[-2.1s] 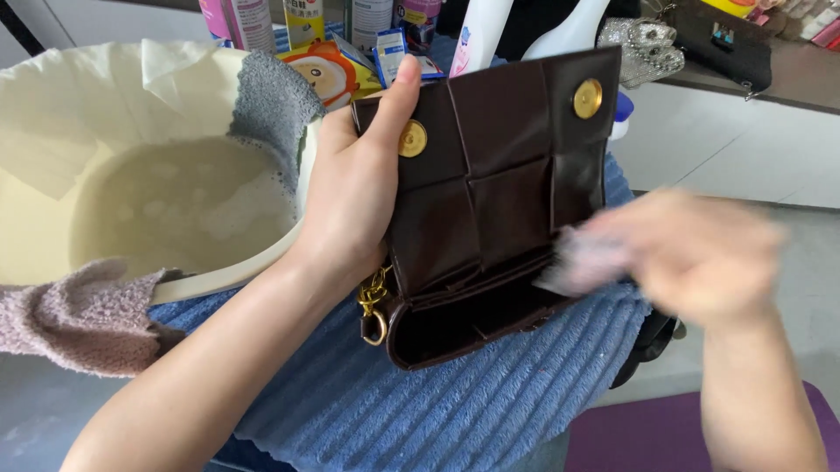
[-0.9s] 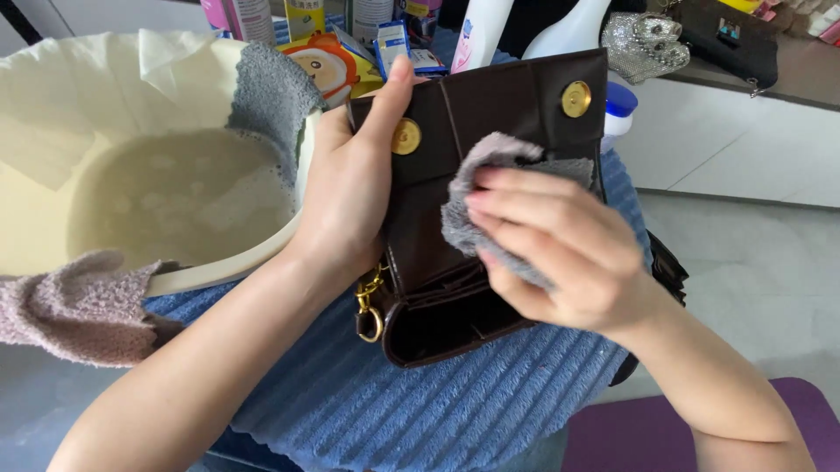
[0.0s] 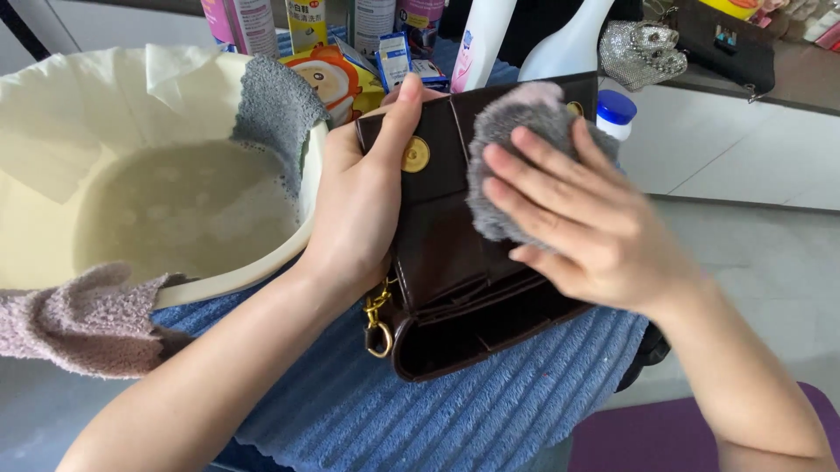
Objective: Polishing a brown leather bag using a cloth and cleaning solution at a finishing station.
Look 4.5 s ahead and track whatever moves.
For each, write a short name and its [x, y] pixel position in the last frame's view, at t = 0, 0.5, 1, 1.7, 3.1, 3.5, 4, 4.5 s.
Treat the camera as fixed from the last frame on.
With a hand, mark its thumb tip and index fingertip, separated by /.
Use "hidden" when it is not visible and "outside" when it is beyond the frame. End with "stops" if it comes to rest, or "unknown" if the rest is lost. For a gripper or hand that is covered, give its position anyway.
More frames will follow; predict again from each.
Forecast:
dark brown leather bag with gold snaps: [486, 236] [488, 216] [473, 207] [490, 225] [475, 211] [471, 198] [471, 210] [476, 230]
small grey and pink fluffy cloth: [528, 160] [671, 190] [559, 190] [671, 166] [451, 235] [474, 206] [520, 221] [557, 188]
left hand: [413, 81]/[456, 109] [396, 64]/[427, 109] [429, 83]/[397, 58] [453, 234]/[447, 192] [410, 213]/[422, 191] [509, 311]/[541, 241] [486, 280]/[470, 242] [507, 202]/[472, 201]
right hand: [500, 247]/[489, 193] [689, 154]/[679, 170] [539, 210]/[530, 190] [599, 219]/[586, 213] [461, 259]/[435, 262] [506, 270]/[518, 250] [592, 219]/[572, 215] [583, 204]/[545, 202]

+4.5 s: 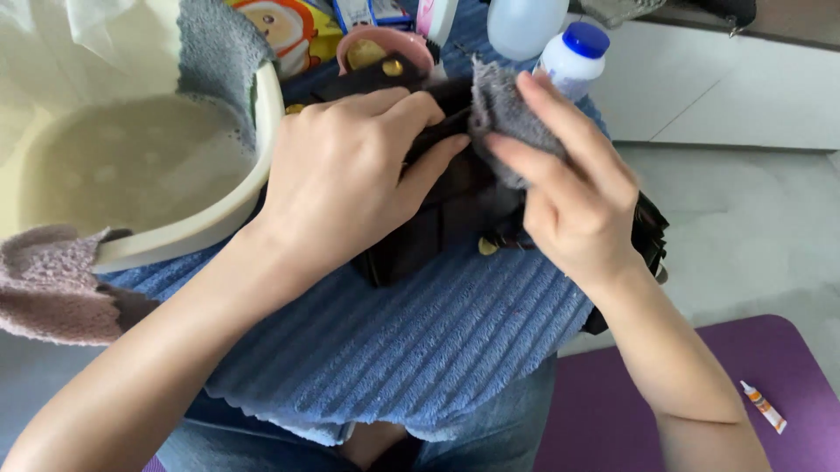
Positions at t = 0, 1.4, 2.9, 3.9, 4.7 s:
dark brown leather bag with gold snaps: [427, 170] [412, 171] [411, 160] [408, 170] [418, 174]
small grey and pink fluffy cloth: [509, 121] [546, 248] [421, 142] [472, 215] [512, 161]
left hand: [457, 137]/[420, 138] [407, 127]/[389, 136] [390, 134]/[386, 151] [393, 149]/[399, 151] [421, 146]/[404, 157]
right hand: [537, 136]/[498, 136] [505, 252]/[519, 252] [390, 237]/[367, 197] [482, 259]/[475, 256] [507, 204]/[496, 210]

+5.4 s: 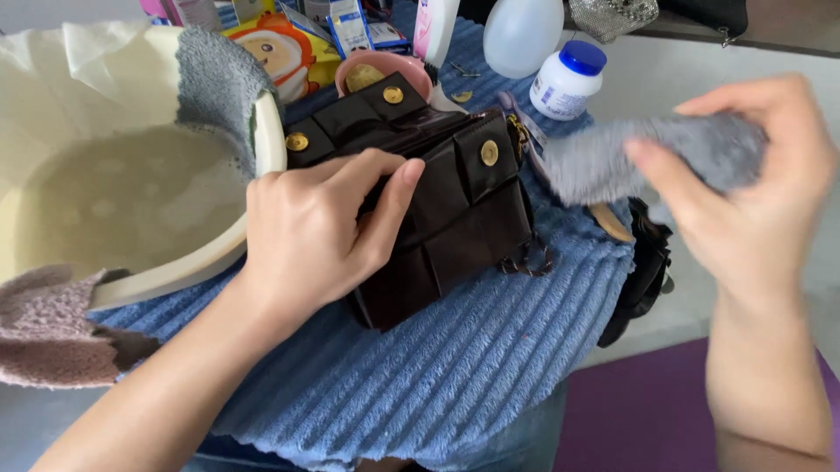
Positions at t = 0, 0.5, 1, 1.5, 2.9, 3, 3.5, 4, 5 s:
small grey and pink fluffy cloth: [650, 157] [524, 198] [599, 162] [561, 181] [563, 219] [541, 195] [504, 253] [478, 222] [439, 200]
left hand: [413, 163]/[401, 175] [412, 163]/[402, 174] [410, 161]/[402, 174] [411, 163]/[403, 177] [412, 162]/[401, 177] [410, 163]/[402, 176] [435, 185]/[404, 181] [430, 188]/[379, 215] [408, 189]/[373, 215]
right hand: [632, 129]/[688, 112] [504, 211]/[499, 182] [555, 170]/[546, 152] [532, 205]/[517, 184] [560, 200]/[549, 184] [540, 190]/[535, 156] [502, 280]/[488, 262] [460, 218]/[464, 215] [418, 281]/[387, 267]

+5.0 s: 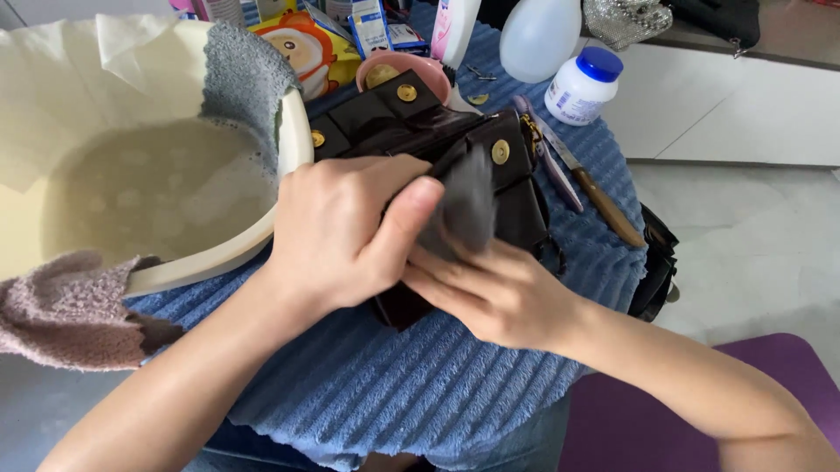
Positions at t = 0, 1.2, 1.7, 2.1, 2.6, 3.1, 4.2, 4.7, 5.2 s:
dark brown leather bag with gold snaps: [436, 199] [464, 225] [455, 229] [455, 230] [456, 235] [472, 237] [474, 260] [478, 264] [482, 254]
small grey and pink fluffy cloth: [462, 203] [507, 287] [575, 247] [448, 263] [497, 268] [483, 332] [481, 356] [520, 315] [522, 298]
left hand: [439, 191]/[400, 216] [452, 342]/[451, 303] [440, 344]/[426, 254] [443, 332]/[426, 298] [431, 323]/[420, 298] [439, 335]/[403, 284] [438, 319]/[409, 362] [409, 316]/[413, 373] [465, 328]/[414, 335]
right hand: [438, 282]/[409, 267] [510, 302]/[507, 281] [572, 285]/[540, 220] [485, 297]/[466, 261] [475, 332]/[494, 261] [464, 437]/[465, 344] outside/[527, 373] [500, 405]/[576, 324] [523, 314]/[612, 327]

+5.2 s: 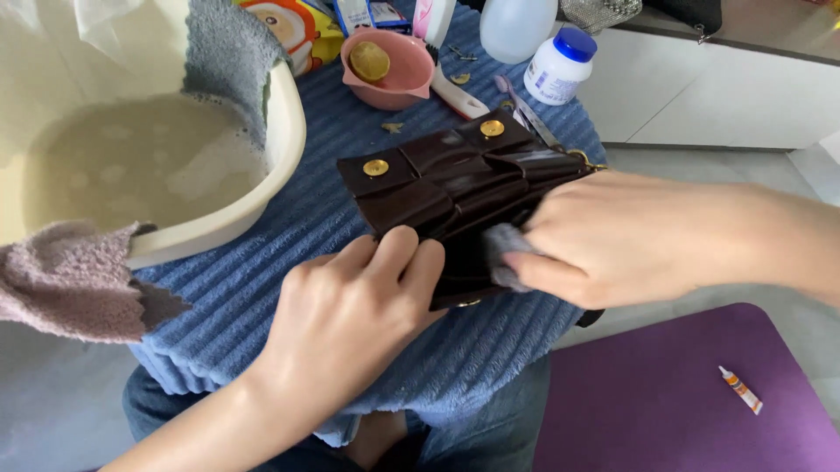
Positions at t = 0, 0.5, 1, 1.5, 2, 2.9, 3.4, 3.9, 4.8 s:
dark brown leather bag with gold snaps: [472, 210] [482, 213] [479, 214] [468, 218] [463, 202] [464, 209] [468, 212] [449, 196] [459, 189]
small grey and pink fluffy cloth: [509, 253] [559, 190] [544, 236] [541, 235] [538, 235] [543, 237] [523, 215] [502, 191] hidden
left hand: [458, 281]/[411, 286] [384, 253]/[407, 298] [398, 246]/[415, 305] [416, 259]/[424, 319] [397, 239]/[407, 292] [390, 239]/[403, 288] [425, 235]/[411, 291] [403, 235]/[409, 295] [410, 235]/[410, 281]
right hand: [511, 268]/[591, 273] [604, 193]/[578, 165] [556, 327]/[592, 254] [530, 369]/[601, 274] [537, 286]/[553, 254] [546, 265]/[547, 257] [397, 173]/[396, 183] [497, 123]/[438, 100] [364, 188]/[351, 205]

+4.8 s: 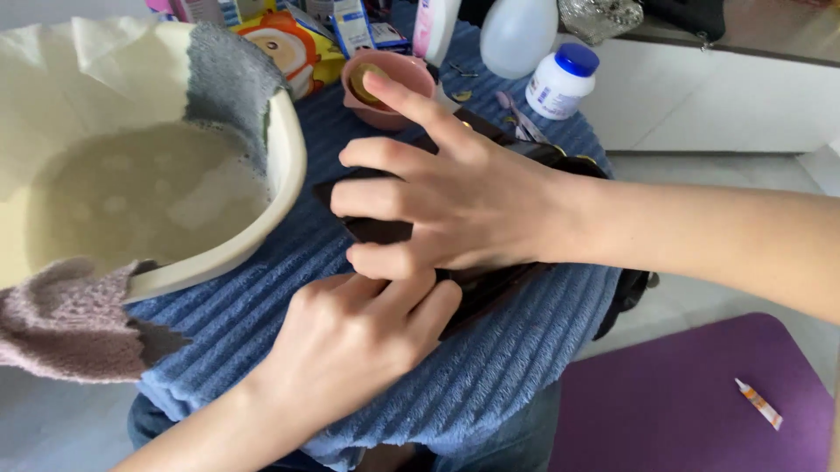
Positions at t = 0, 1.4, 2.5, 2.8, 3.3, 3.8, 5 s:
dark brown leather bag with gold snaps: [466, 223] [471, 217] [500, 210] [497, 194] [464, 183] [454, 192] [455, 194]
small grey and pink fluffy cloth: hidden hidden [540, 269] [499, 283] [520, 237] [534, 206] [513, 207]
left hand: [417, 271]/[417, 318] [439, 301]/[411, 287] [417, 206]/[443, 195] [432, 190]/[447, 188] [416, 175]/[424, 180] [394, 179]/[406, 182] [404, 182]/[405, 184]
right hand: [369, 226]/[357, 245] [388, 217]/[381, 231] [583, 262]/[507, 253] [491, 318]/[444, 289] [440, 393]/[436, 301] [546, 278]/[518, 211] [545, 197]/[532, 203]

